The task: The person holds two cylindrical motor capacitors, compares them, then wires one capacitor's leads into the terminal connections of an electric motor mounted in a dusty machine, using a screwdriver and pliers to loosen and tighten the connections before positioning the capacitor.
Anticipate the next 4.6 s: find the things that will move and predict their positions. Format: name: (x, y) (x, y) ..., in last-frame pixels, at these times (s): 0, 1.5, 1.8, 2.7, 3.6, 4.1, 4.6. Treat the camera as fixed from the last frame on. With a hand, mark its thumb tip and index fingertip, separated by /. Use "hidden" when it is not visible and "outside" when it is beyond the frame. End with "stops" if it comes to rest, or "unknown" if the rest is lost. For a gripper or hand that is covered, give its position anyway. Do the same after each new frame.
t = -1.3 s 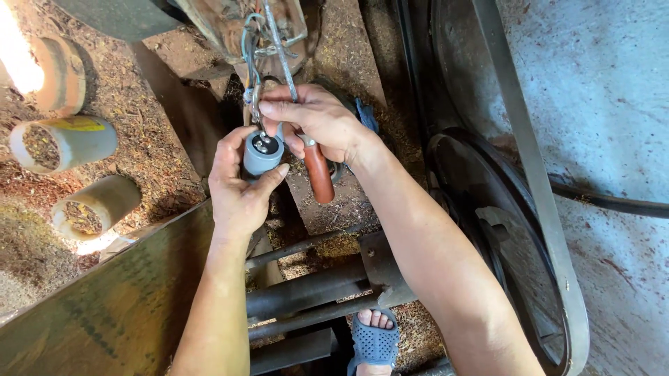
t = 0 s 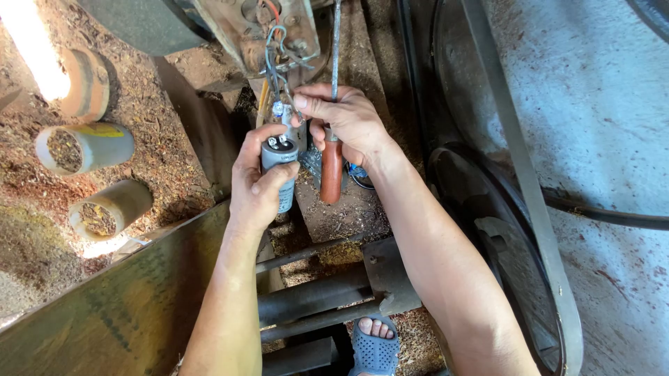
grey cylindrical capacitor: (279, 167) (286, 194) (302, 184) (300, 199) (297, 199) stops
red-handled screwdriver: (333, 123) (352, 140) (362, 145) (363, 170) (359, 160) stops
green motor lead wire: (276, 78) (295, 99) (299, 95) (291, 105) (292, 105) (291, 103) (287, 99)
left hand: (291, 166)/(285, 132) (285, 136)/(302, 133) (312, 128)/(327, 125) (313, 147)/(322, 143) (311, 145)/(321, 144) (312, 144)/(320, 145) (305, 138)/(309, 147)
right hand: (300, 99)/(293, 97) (328, 134)/(326, 144) (334, 146)/(332, 153) (335, 154)/(330, 167) (329, 154)/(323, 161) stops

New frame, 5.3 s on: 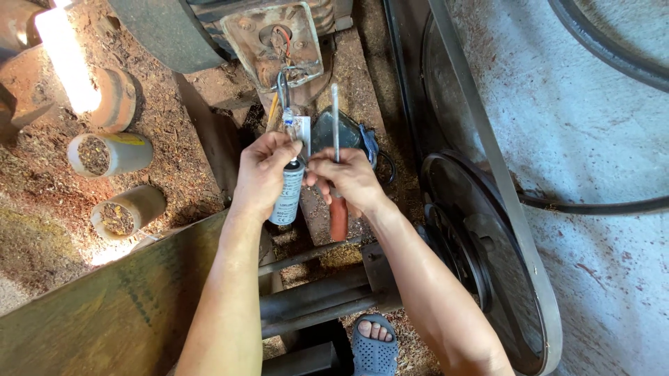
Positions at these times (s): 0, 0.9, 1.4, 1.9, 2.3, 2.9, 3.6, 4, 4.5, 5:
grey cylindrical capacitor: (287, 193) (277, 199) (272, 202) (265, 201) (268, 199) (268, 197) (271, 198) (273, 195) (267, 201) (306, 224)
red-handled screwdriver: (337, 169) (313, 159) (321, 163) (315, 156) (342, 127) (330, 95) (323, 110) (315, 104) (336, 99) (349, 141)
green motor lead wire: (286, 102) (283, 105) (277, 106) (274, 106) (277, 107) (275, 103) (278, 101) (274, 107) (288, 114) (316, 102)
left hand: (297, 143)/(293, 153) (296, 154)/(290, 157) (285, 150)/(289, 160) (281, 147)/(282, 161) (286, 150)/(282, 163) (279, 145)/(273, 156) (283, 148)/(277, 156) (281, 145)/(275, 154) (273, 137)/(271, 144) (324, 176)/(321, 178)
right hand: (314, 161)/(310, 163) (310, 161)/(307, 159) (295, 155)/(292, 162) (288, 152)/(288, 158) (320, 120)/(315, 117) (296, 84)/(294, 77) (294, 96)/(290, 93) (276, 88)/(283, 92) (301, 90)/(310, 99) (323, 125)/(325, 135)

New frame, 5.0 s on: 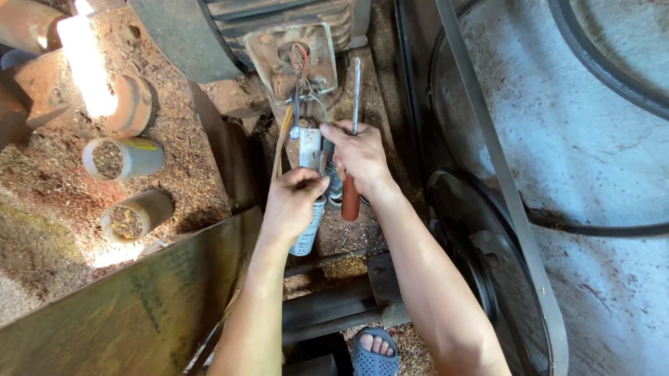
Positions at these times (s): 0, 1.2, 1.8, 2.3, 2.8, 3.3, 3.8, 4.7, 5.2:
grey cylindrical capacitor: (307, 228) (312, 216) (316, 228) (317, 249) (313, 282) (312, 253) (309, 238) (307, 226) (314, 227)
red-handled screwdriver: (353, 144) (369, 199) (374, 203) (385, 208) (364, 175) (366, 177) (346, 169) (385, 202) (384, 194)
green motor lead wire: (321, 104) (323, 121) (319, 133) (318, 142) (331, 125) (321, 131) (305, 129) (317, 131) (324, 133)
left hand: (327, 179)/(323, 182) (335, 167)/(334, 162) (336, 176)/(340, 177) (339, 199)/(341, 199) (350, 242)/(340, 246) (326, 211)/(329, 215) (316, 198)/(320, 190) (310, 183)/(314, 181) (318, 187)/(321, 183)
right hand: (328, 128)/(329, 137) (338, 192)/(336, 197) (345, 192)/(341, 203) (353, 191)/(349, 201) (327, 168)/(328, 177) (331, 170)/(327, 177) (309, 171)/(312, 173) (370, 211)/(343, 186) (357, 190)/(352, 162)

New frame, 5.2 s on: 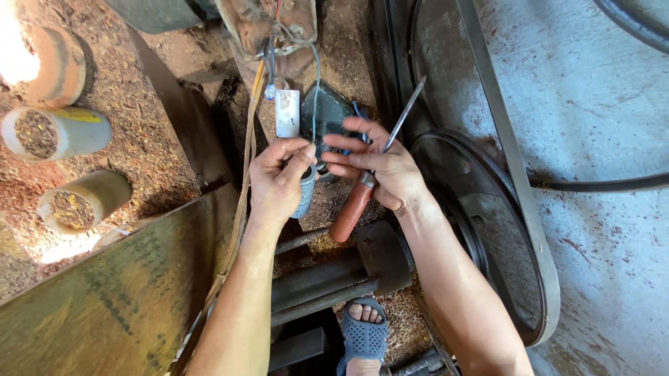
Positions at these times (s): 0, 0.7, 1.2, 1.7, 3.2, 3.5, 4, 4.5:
grey cylindrical capacitor: (304, 193) (306, 193) (305, 192) (310, 190) (319, 181) (315, 192) (320, 180) (321, 174)
red-handled screwdriver: (378, 160) (380, 156) (375, 152) (369, 150) (366, 148) (367, 145) (361, 152) (372, 141)
left hand: (309, 151)/(311, 147) (309, 148)/(310, 147) (309, 149)/(309, 146) (315, 150)/(316, 148) (321, 152)/(323, 147) (319, 146)/(325, 150) (317, 153)/(325, 151) (318, 145)/(328, 145)
right hand: (351, 154)/(345, 125) (352, 153)/(348, 147) (340, 151)/(337, 148) (334, 148)/(332, 143) (334, 140)/(333, 144) (332, 144)/(332, 147) (330, 151)/(335, 149) (338, 138)/(339, 142)

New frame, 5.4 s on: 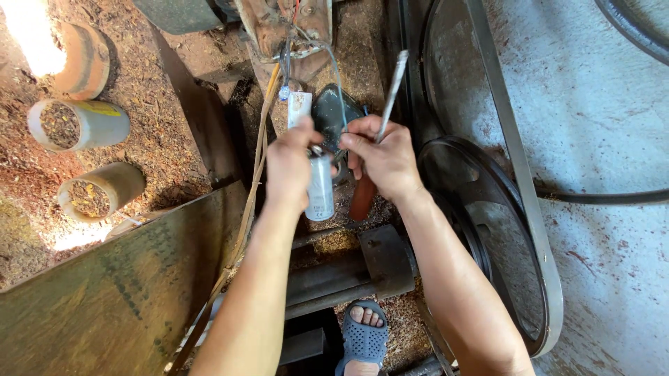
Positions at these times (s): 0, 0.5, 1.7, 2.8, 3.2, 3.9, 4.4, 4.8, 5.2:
grey cylindrical capacitor: (320, 186) (318, 165) (329, 161) (325, 181) (330, 166) (314, 197) (330, 161) hidden hidden
red-handled screwdriver: (378, 141) (376, 144) (376, 141) (400, 168) (416, 247) (405, 218) (389, 232) (413, 211) (412, 205)
green motor lead wire: (340, 89) (332, 91) (334, 89) (320, 83) stops
left hand: (308, 120)/(324, 138) (323, 190)/(309, 147) (344, 182)/(328, 135) (324, 133)/(326, 137) (325, 133)/(320, 132) stops
right hand: (344, 136)/(345, 134) (342, 140)/(341, 141) (340, 141)/(341, 139) (380, 141)/(372, 143) (400, 208)/(401, 190) (409, 178)/(386, 187) (386, 229)/(377, 208) (394, 200)/(396, 187) (384, 189)/(380, 171)

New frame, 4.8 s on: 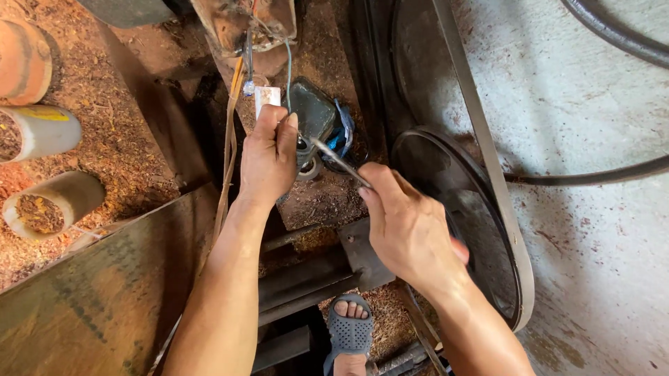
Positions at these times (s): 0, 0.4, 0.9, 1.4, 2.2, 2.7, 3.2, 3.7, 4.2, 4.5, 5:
left hand: (293, 120)/(286, 119) (293, 120)/(286, 119) (294, 120)/(286, 121) (294, 121)/(287, 122) (295, 122)/(287, 121) (293, 123)/(285, 119) (293, 123)/(286, 121) (293, 125)/(285, 134) stops
right hand: (367, 189)/(368, 175) (356, 179)/(351, 160) (353, 175)/(348, 159) (352, 175)/(347, 160) (351, 172)/(345, 160) (351, 175)/(358, 165) (349, 174)/(359, 166) (349, 173)/(361, 175) (352, 175)/(362, 173) (346, 177)/(359, 167) (342, 175)/(353, 162)

